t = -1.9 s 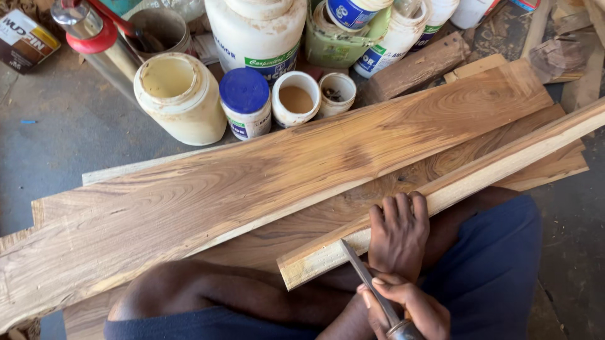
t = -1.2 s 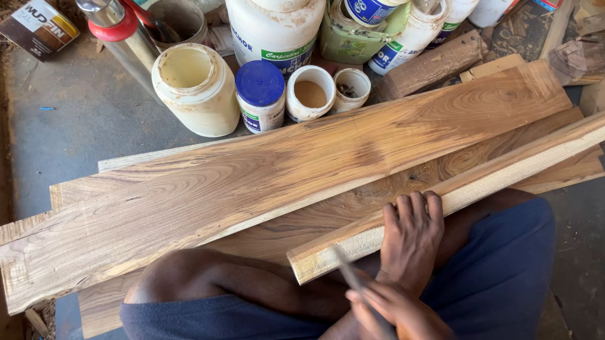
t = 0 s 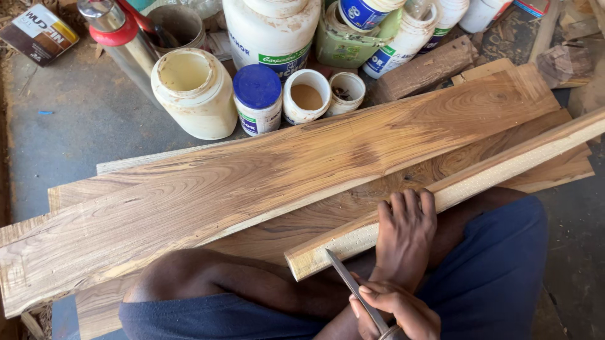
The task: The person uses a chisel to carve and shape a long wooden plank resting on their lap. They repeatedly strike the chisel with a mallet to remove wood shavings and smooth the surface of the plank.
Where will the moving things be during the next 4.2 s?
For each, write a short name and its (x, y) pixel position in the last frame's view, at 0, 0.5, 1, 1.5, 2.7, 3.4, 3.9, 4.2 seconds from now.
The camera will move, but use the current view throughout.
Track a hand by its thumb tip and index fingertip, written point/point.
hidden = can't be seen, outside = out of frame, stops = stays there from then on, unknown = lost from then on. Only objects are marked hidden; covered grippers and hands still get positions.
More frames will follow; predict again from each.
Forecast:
chisel with wrapped handle: (378, 319) (386, 313) (382, 312) (376, 311) (405, 307) (374, 309) (399, 304) (383, 306)
right hand: (365, 306)/(371, 294) (386, 324)/(390, 309) (377, 319)/(380, 305) (365, 311)/(375, 301) (394, 307)/(396, 295) (366, 305)/(376, 296) (402, 299)/(385, 289) (375, 275)/(370, 269)

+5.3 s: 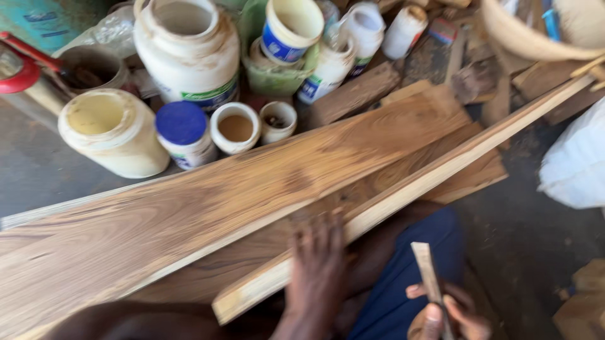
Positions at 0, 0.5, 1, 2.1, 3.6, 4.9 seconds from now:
chisel with wrapped handle: (437, 302) (422, 279) (440, 282) (442, 279) (457, 191) (370, 128)
long wooden plank with pale edge: (416, 184) (426, 185) (441, 184) (376, 206) (281, 186) (289, 202)
wide wooden plank with dark grain: (232, 203) (232, 203) (232, 203) (232, 203) (232, 203) (282, 241)
left hand: (354, 255)/(336, 215) (322, 252)/(315, 222) (350, 238)/(347, 209) (279, 281)/(278, 229) (15, 326)/(9, 279) (243, 180)/(218, 201)
right hand: (437, 309)/(452, 300) (430, 274)/(420, 267) (444, 287)/(445, 280) (448, 271)/(430, 255) (423, 179)/(420, 180) (365, 144)/(384, 140)

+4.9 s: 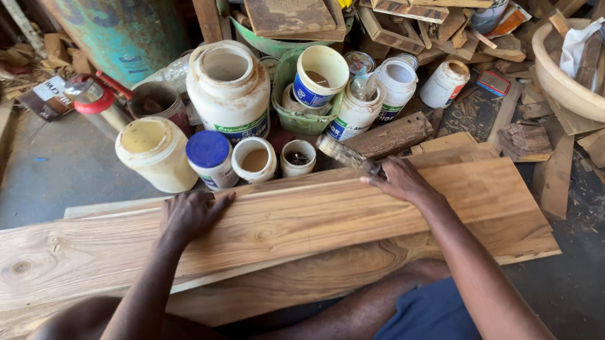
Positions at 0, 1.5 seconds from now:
chisel with wrapped handle: (371, 166) (363, 147)
long wooden plank with pale edge: (274, 225) (270, 202)
wide wooden plank with dark grain: (269, 263) (254, 263)
left hand: (232, 196)/(211, 212) (232, 190)/(219, 174)
right hand: (363, 181)/(386, 180) (369, 152)/(376, 144)

